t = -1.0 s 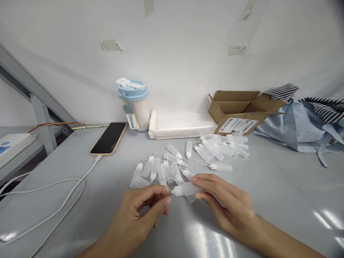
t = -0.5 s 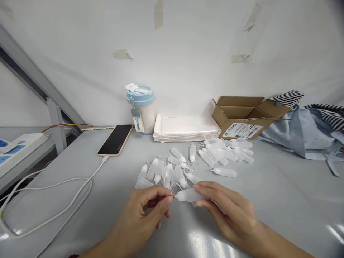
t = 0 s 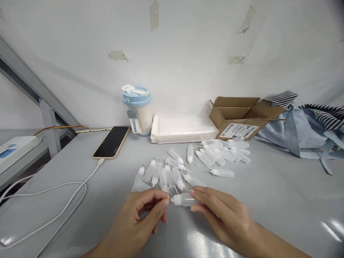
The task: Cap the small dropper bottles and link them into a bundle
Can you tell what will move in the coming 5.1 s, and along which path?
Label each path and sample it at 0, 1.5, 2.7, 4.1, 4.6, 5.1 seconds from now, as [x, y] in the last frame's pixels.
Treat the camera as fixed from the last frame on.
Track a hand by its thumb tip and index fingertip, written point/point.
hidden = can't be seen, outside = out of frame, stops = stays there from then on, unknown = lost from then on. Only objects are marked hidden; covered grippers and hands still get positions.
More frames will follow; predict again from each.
small translucent dropper bottle: [186, 199] [176, 219] stops
small translucent dropper bottle: [223, 173] [220, 177] [202, 200] [199, 212] [199, 221] [197, 212]
left hand: [170, 199]/[170, 212] [161, 187]/[163, 180] [170, 197]/[170, 211] [174, 213]/[175, 233] [174, 224]/[176, 240] [170, 213]/[178, 211]
right hand: [199, 208]/[192, 196] [220, 177]/[222, 178] [200, 200]/[190, 199] [197, 215]/[184, 214] [193, 221]/[188, 224] [192, 214]/[183, 213]

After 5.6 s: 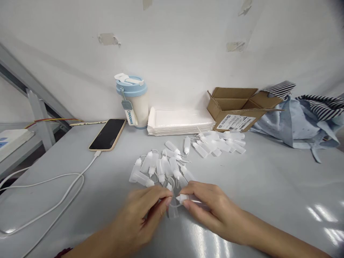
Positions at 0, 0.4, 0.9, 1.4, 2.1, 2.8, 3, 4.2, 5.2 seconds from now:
small translucent dropper bottle: [191, 199] [190, 205] [186, 190] [180, 190] [181, 200] stops
small translucent dropper bottle: [187, 145] [187, 145] [187, 145] [187, 145] [189, 152] [198, 157] [199, 162] [188, 200] [189, 203]
left hand: [166, 200]/[173, 203] [168, 204]/[174, 212] [164, 192]/[170, 194] [160, 183]/[166, 185] [157, 174]/[158, 171] [158, 177]/[158, 173] [159, 179]/[161, 174] [172, 204]/[176, 212] [172, 204]/[178, 213]
right hand: [186, 204]/[178, 202] [185, 209]/[176, 209] [202, 170]/[189, 157] [191, 167]/[183, 151] [198, 169]/[187, 163] [202, 161]/[191, 163] [200, 168]/[191, 166] [187, 206]/[180, 194] [187, 206]/[179, 195]

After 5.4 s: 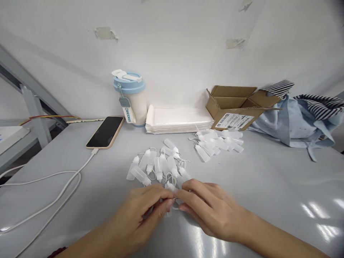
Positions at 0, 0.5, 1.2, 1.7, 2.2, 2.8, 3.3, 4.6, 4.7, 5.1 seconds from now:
small translucent dropper bottle: [185, 201] [186, 200] [186, 200] [186, 202] [185, 204] [183, 182] [183, 182] [183, 194] [183, 194] [184, 186]
left hand: [169, 201]/[172, 211] [167, 200]/[170, 212] [166, 201]/[169, 213] [167, 203]/[171, 212] [167, 206]/[174, 214] [161, 187]/[166, 189] [160, 185]/[164, 191] [161, 202]/[168, 209] [162, 200]/[167, 207] [162, 195]/[167, 191]
right hand: [185, 203]/[176, 194] [185, 203]/[177, 194] [184, 204]/[178, 197] [186, 206]/[178, 198] [184, 211]/[177, 202] [189, 188]/[184, 175] [192, 187]/[183, 176] [193, 196]/[183, 185] [192, 196]/[183, 185] [192, 190]/[187, 178]

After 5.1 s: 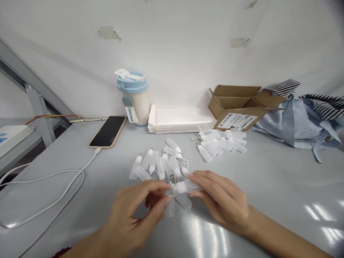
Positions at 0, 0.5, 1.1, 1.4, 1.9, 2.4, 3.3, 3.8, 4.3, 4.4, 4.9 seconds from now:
small translucent dropper bottle: [188, 186] [184, 189] [148, 161] [154, 175] stops
small translucent dropper bottle: [172, 151] [172, 151] [172, 151] [172, 151] [174, 152] [178, 159] [195, 171] [198, 173] [199, 178] [199, 178] [197, 182]
left hand: [165, 195]/[170, 191] [164, 193]/[167, 201] [140, 152]/[142, 155] [156, 151]/[157, 153] [172, 153]/[174, 153] [187, 169]/[174, 146] [162, 165]/[166, 158] [166, 174]/[170, 182] [169, 178]/[175, 184] [169, 178]/[175, 183] [169, 181]/[175, 188]
right hand: [195, 190]/[190, 179] [192, 196]/[186, 183] [200, 174]/[196, 167] [203, 170]/[198, 166] [203, 163]/[199, 161] [193, 189]/[187, 175] [201, 178]/[197, 183] [203, 174]/[206, 186] [204, 177]/[212, 190] [204, 178]/[213, 190] [203, 179]/[216, 190]

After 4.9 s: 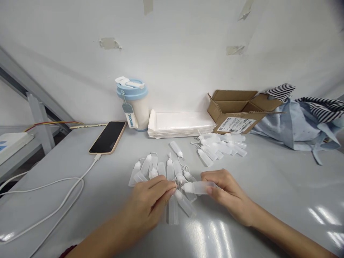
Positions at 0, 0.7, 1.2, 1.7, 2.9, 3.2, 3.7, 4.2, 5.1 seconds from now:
small translucent dropper bottle: [198, 188] [196, 193] [193, 187] [194, 190] [180, 177] stops
small translucent dropper bottle: [176, 149] [176, 149] [176, 149] [176, 149] [176, 149] [174, 151] [189, 185] [200, 168] [199, 172]
left hand: [170, 188]/[176, 195] [172, 194]/[179, 201] [172, 185]/[176, 185] [172, 186]/[174, 196] [172, 152]/[178, 153] [177, 154]/[176, 148] [179, 178]/[180, 177] [167, 167]/[168, 169] [165, 173]/[172, 174]
right hand: [204, 185]/[218, 197] [198, 191]/[213, 202] [197, 186]/[210, 199] [195, 190]/[208, 202] [205, 168]/[203, 173] [205, 169]/[201, 171] [195, 194]/[188, 179] [206, 172]/[198, 164] [206, 177]/[197, 169]

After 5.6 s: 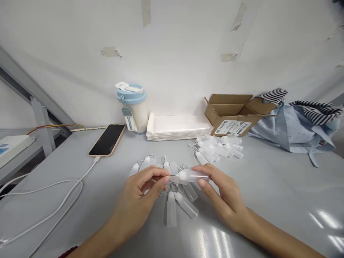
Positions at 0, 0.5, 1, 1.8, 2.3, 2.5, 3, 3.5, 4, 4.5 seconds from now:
small translucent dropper bottle: [193, 176] [193, 177] [194, 178] [193, 181] [190, 183] [190, 184] [193, 182] [191, 184] [166, 156] [166, 156]
left hand: [169, 176]/[171, 180] [169, 176]/[171, 182] [168, 176]/[170, 182] [169, 179]/[171, 184] [168, 182]/[172, 189] [167, 183]/[172, 191] [169, 187]/[175, 184] [168, 185]/[174, 193] [150, 162]/[150, 165] [155, 165]/[153, 164]
right hand: [202, 181]/[192, 173] [201, 181]/[190, 175] [204, 183]/[193, 175] [202, 187]/[191, 180] [198, 189]/[186, 182] [198, 189]/[187, 181] [201, 188]/[190, 180] [199, 187]/[190, 180] [198, 165]/[195, 157] [205, 166]/[196, 164]

